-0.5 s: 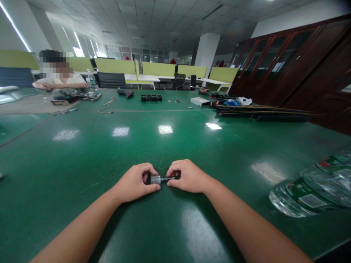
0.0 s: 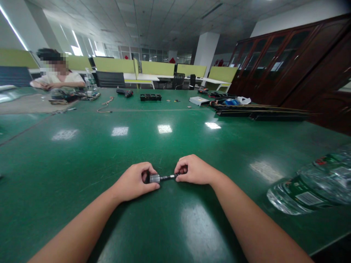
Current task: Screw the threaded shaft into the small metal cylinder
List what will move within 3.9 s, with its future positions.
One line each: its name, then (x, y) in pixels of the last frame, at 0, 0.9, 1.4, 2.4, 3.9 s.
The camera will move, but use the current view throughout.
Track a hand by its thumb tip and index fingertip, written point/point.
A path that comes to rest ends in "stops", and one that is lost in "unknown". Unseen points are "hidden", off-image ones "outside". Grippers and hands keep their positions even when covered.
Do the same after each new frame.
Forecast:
black spring-like threaded shaft: (180, 173) (168, 176) (168, 177) (169, 178) (182, 172)
right hand: (177, 180)/(175, 176) (164, 183)/(161, 177) (164, 184)/(162, 179) (165, 185)/(164, 180) (179, 178)/(176, 175)

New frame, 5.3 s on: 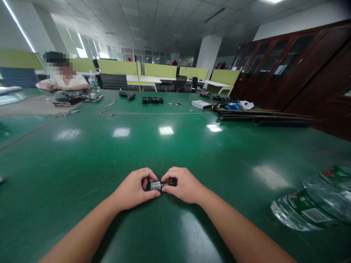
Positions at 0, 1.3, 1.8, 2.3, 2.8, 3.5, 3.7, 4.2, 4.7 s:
black spring-like threaded shaft: (169, 183) (170, 185) (176, 184) (182, 180) (172, 184) (168, 184) stops
right hand: (163, 190)/(161, 185) (167, 193)/(165, 188) (173, 190)/(171, 187) (180, 184)/(179, 181) (167, 191)/(165, 185) (164, 191)/(160, 185) (163, 191)/(160, 185) (167, 190)/(162, 187) (166, 192)/(164, 187)

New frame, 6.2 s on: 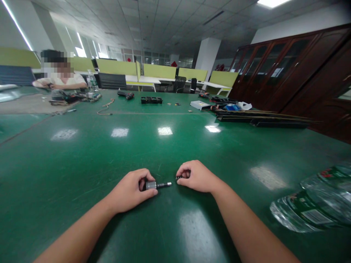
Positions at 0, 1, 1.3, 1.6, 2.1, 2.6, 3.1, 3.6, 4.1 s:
black spring-like threaded shaft: (182, 177) (167, 184) (165, 185) (167, 186) (167, 186) (167, 187) (168, 187) (176, 183) (179, 180)
right hand: (178, 182)/(177, 180) (168, 188)/(163, 184) (165, 189)/(162, 186) (165, 192)/(161, 187) (163, 192)/(160, 188) (164, 193)/(162, 189) (166, 194)/(164, 189) (172, 189)/(170, 186) (176, 186)/(173, 183)

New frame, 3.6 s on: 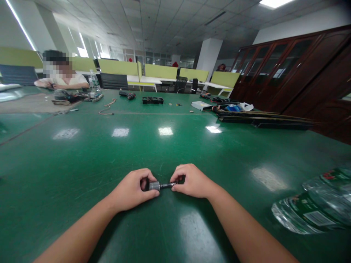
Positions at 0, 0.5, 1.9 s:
black spring-like threaded shaft: (177, 183) (181, 180) (169, 184)
right hand: (174, 189)/(171, 185) (177, 186)/(175, 183) (164, 190)/(161, 185)

